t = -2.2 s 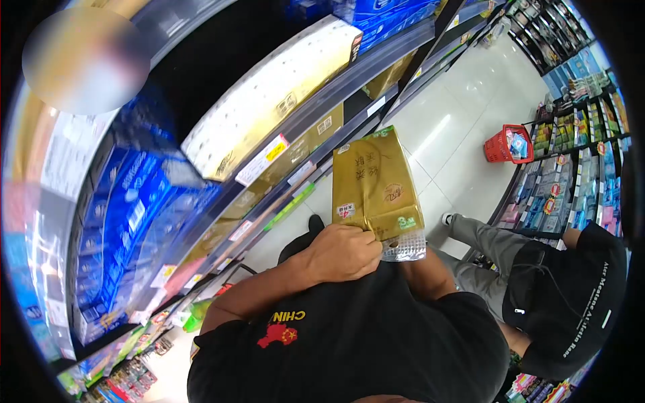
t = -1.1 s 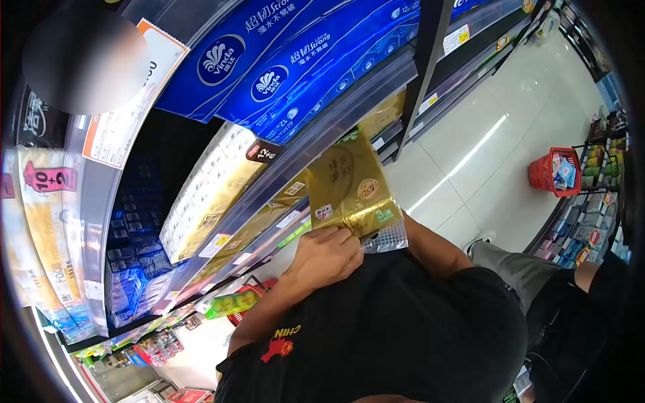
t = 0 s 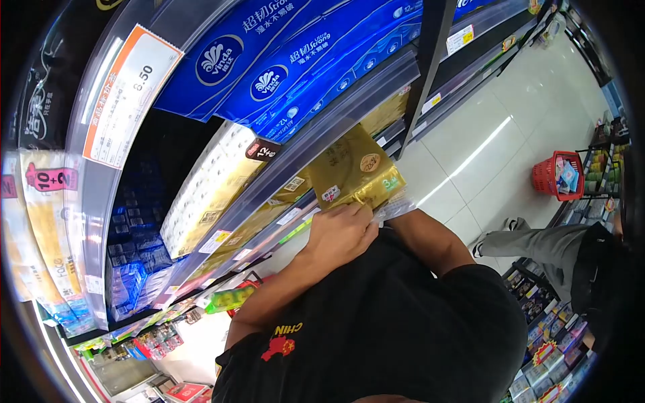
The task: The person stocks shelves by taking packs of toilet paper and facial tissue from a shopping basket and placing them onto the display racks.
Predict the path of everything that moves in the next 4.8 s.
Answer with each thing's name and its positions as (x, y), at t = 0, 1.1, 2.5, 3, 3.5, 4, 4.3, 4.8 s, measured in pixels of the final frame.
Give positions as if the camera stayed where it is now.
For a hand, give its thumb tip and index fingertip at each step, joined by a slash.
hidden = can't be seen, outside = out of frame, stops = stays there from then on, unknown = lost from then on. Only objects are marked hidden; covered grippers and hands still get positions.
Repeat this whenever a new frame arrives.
gold tissue pack: (353, 171) (341, 146) (387, 112) stops
red wheeled shopping basket: (245, 296) (245, 296) (245, 296) (245, 296) (245, 296) (245, 296) (238, 309) (236, 312)
left hand: (375, 221)/(362, 224) (316, 143)/(308, 132) (284, 138)/(297, 121) (268, 141)/(290, 122) (313, 170)/(298, 150) (289, 262)/(279, 261) (267, 300)/(266, 307) (283, 294)/(283, 295)
right hand: (367, 150)/(349, 150) (362, 166)/(348, 172) (403, 118)/(395, 114) (392, 143)/(386, 143) (380, 186)/(377, 188) (394, 191)/(397, 191) (396, 206)/(399, 208) (350, 245)/(356, 242)

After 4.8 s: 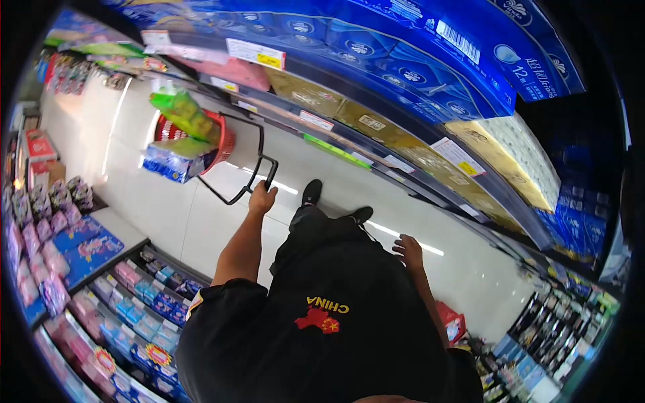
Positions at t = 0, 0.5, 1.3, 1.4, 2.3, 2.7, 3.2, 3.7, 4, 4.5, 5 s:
red wheeled shopping basket: (195, 141) (203, 143) (264, 191) (281, 201) (349, 198) (361, 220) (385, 241) (416, 253) (413, 249) (412, 252) (443, 268)
left hand: (276, 189)/(267, 185) (268, 190)/(260, 194) (299, 232)/(292, 232) (319, 239)/(311, 238) (395, 230)/(384, 226) (406, 245)/(394, 242) (423, 266)/(411, 261) (452, 269)/(442, 268) (453, 266)/(443, 267) (450, 268)/(437, 267) (480, 273)/(465, 269)
right hand: (403, 237)/(400, 237) (387, 251)/(383, 252) (417, 282)/(410, 283) (418, 287)/(412, 286) (464, 274)/(457, 274) (466, 274)/(460, 273) (471, 293)/(466, 295) (476, 292)/(471, 292) (477, 293)/(472, 294) (479, 276)/(476, 274) (484, 282)/(482, 280)

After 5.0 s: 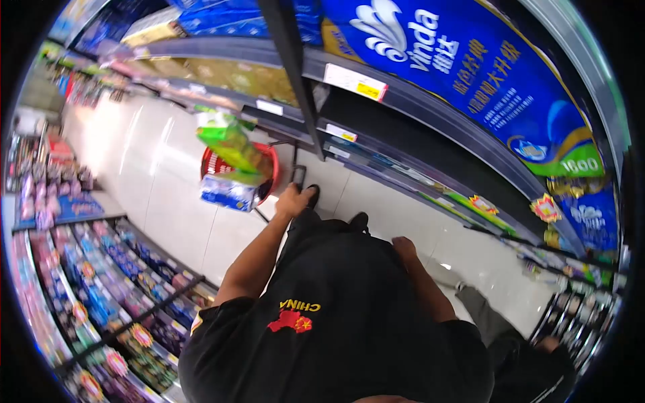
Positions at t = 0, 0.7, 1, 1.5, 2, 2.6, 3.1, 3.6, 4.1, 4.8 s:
red wheeled shopping basket: (240, 173) (244, 175) (277, 176) stops
blue toilet paper pack: (230, 190) (230, 190) (230, 190) (236, 194) (245, 193) (246, 193) (217, 167) (193, 172) (179, 197) (230, 205)
left hand: (312, 189)/(296, 189) (327, 189)/(322, 189) (294, 190)/(288, 185) (262, 189)/(262, 184) (266, 203)/(268, 199) (270, 209)/(263, 202) (193, 169)/(195, 178) (67, 182)/(92, 162) unknown
right hand: (391, 242)/(391, 240) (366, 208)/(364, 212) (342, 186)/(345, 190) (366, 213)/(369, 214) (361, 229)/(363, 227) (364, 221)/(364, 222) (364, 221)/(365, 222) (357, 208)/(357, 210) (347, 204)/(344, 211) (353, 153)/(327, 157)

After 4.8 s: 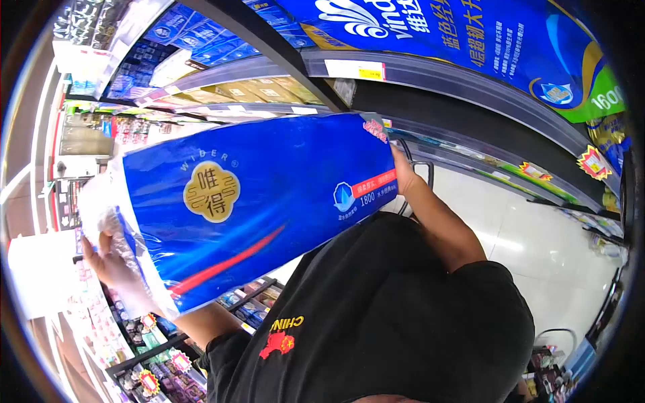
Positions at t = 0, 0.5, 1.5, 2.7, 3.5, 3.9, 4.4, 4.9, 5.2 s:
blue toilet paper pack: (257, 201) (339, 183) (416, 171) (463, 122) (452, 121) (440, 118) (440, 112) (396, 106) (396, 106)
left hand: (95, 241)/(93, 225) (210, 177)/(217, 191) (307, 131)/(312, 141) (350, 75)/(355, 74) (360, 98)/(352, 90) (369, 168)/(365, 164) (346, 198)/(344, 204) (335, 195)/(336, 201) (317, 182)/(321, 185)
right hand: (383, 137)/(359, 147) (456, 149)/(437, 151) (521, 212)/(512, 201) (550, 149)/(548, 145) (543, 129)/(540, 124) (540, 127)/(533, 118) (535, 140)/(531, 137) (423, 99)/(420, 89) (412, 66)/(410, 54)

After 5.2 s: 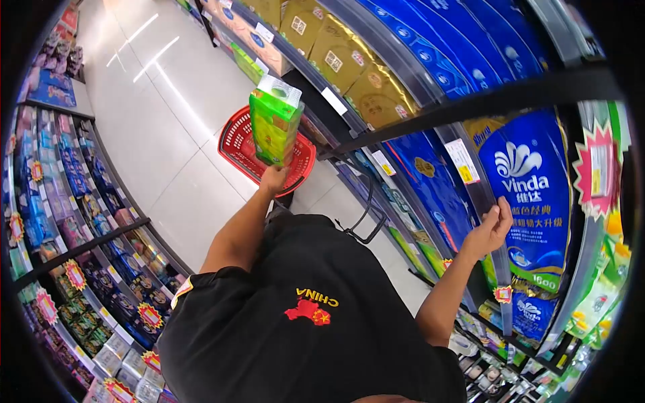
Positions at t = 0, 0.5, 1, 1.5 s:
green tissue pack: (275, 121) (275, 116) (276, 117) (268, 141)
left hand: (287, 169)/(284, 172) (281, 95)/(278, 95) (289, 88)/(287, 92) (273, 119)/(274, 127)
right hand: (497, 208)/(501, 199) (507, 205)/(503, 197) (514, 209)/(508, 199) (509, 210)/(505, 200)

